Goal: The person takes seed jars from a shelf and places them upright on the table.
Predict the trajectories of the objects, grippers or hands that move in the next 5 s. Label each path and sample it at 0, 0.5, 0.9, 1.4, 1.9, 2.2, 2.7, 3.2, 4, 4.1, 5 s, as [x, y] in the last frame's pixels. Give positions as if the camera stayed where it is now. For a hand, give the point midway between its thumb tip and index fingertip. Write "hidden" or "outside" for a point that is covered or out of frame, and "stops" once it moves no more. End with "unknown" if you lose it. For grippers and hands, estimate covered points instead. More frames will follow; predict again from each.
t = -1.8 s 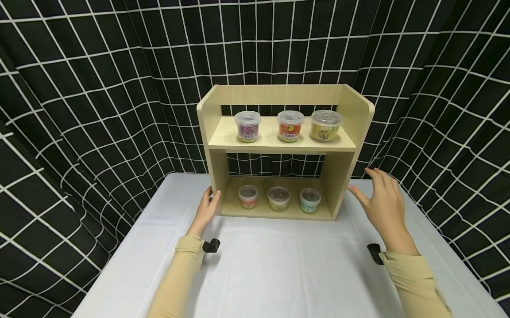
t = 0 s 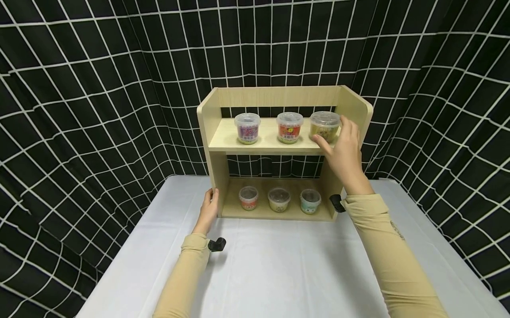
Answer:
yellow-label seed jar: [324, 127] [325, 127] [325, 127] [325, 126] [327, 126] [335, 128] [339, 157] [306, 187] [260, 208] [255, 212] [244, 223]
right hand: [334, 126] [335, 121] [334, 120] [333, 121] [335, 121] [344, 124] [350, 155] [317, 185] [267, 209] [262, 211] [249, 223]

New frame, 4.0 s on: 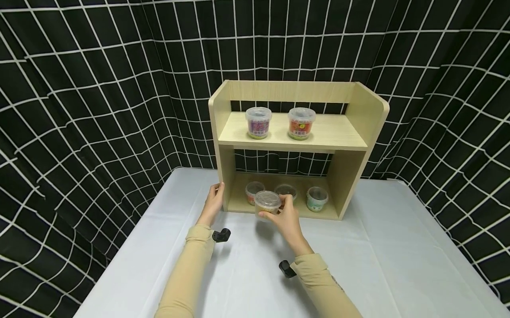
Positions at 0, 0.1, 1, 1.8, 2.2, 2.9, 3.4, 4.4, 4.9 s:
yellow-label seed jar: [267, 204] [263, 208] [250, 218] stops
right hand: [274, 205] [270, 207] [256, 218] [255, 219] [255, 223] [260, 221] [272, 207] [298, 149] [310, 135]

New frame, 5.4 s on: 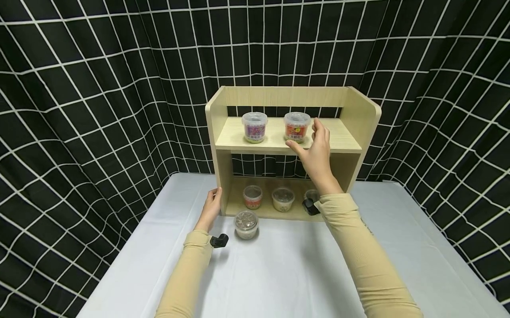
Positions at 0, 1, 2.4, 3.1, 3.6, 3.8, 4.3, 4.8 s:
red-label seed jar: [296, 127] [296, 128] [304, 125] [299, 133] [298, 149] [298, 154] [295, 173] [294, 187]
right hand: [306, 130] [302, 123] [310, 124] [307, 133] [306, 151] [306, 157] [303, 175] [302, 188]

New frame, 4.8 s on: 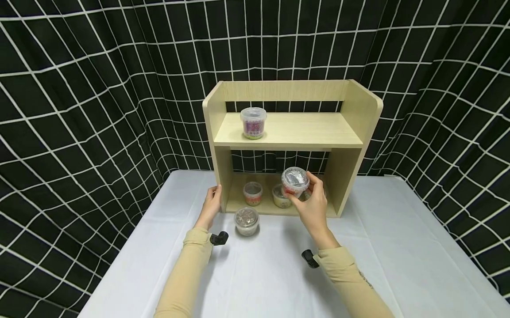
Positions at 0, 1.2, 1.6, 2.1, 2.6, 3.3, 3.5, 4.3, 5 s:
red-label seed jar: [294, 183] [283, 214] [281, 217] [279, 222] [279, 223] [278, 225] stops
right hand: [302, 184] [289, 216] [287, 220] [286, 224] [286, 224] [286, 226] [286, 227] [286, 228] [283, 218]

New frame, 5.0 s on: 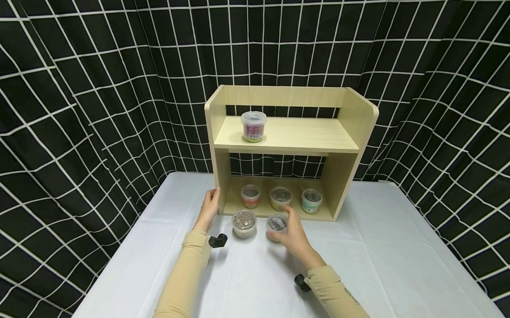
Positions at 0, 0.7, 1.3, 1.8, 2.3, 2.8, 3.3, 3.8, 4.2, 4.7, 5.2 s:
right hand: [281, 220] [281, 193] [281, 164] [273, 145] [272, 130] [263, 120] [264, 121] unknown

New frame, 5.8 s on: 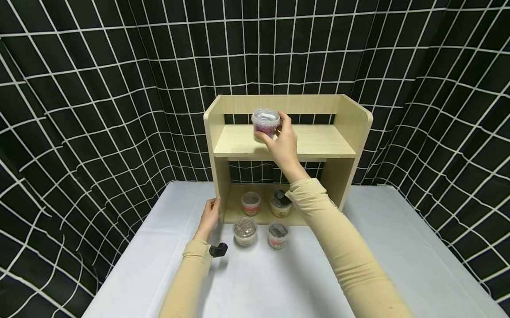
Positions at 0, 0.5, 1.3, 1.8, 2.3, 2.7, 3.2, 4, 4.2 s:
purple-label seed jar: [265, 125] [276, 138] [292, 177] [301, 193] [305, 206] [309, 215] [311, 225] [309, 230] [310, 231]
right hand: [272, 123] [283, 136] [300, 177] [309, 192] [313, 206] [317, 216] [318, 225] [317, 231] [317, 232]

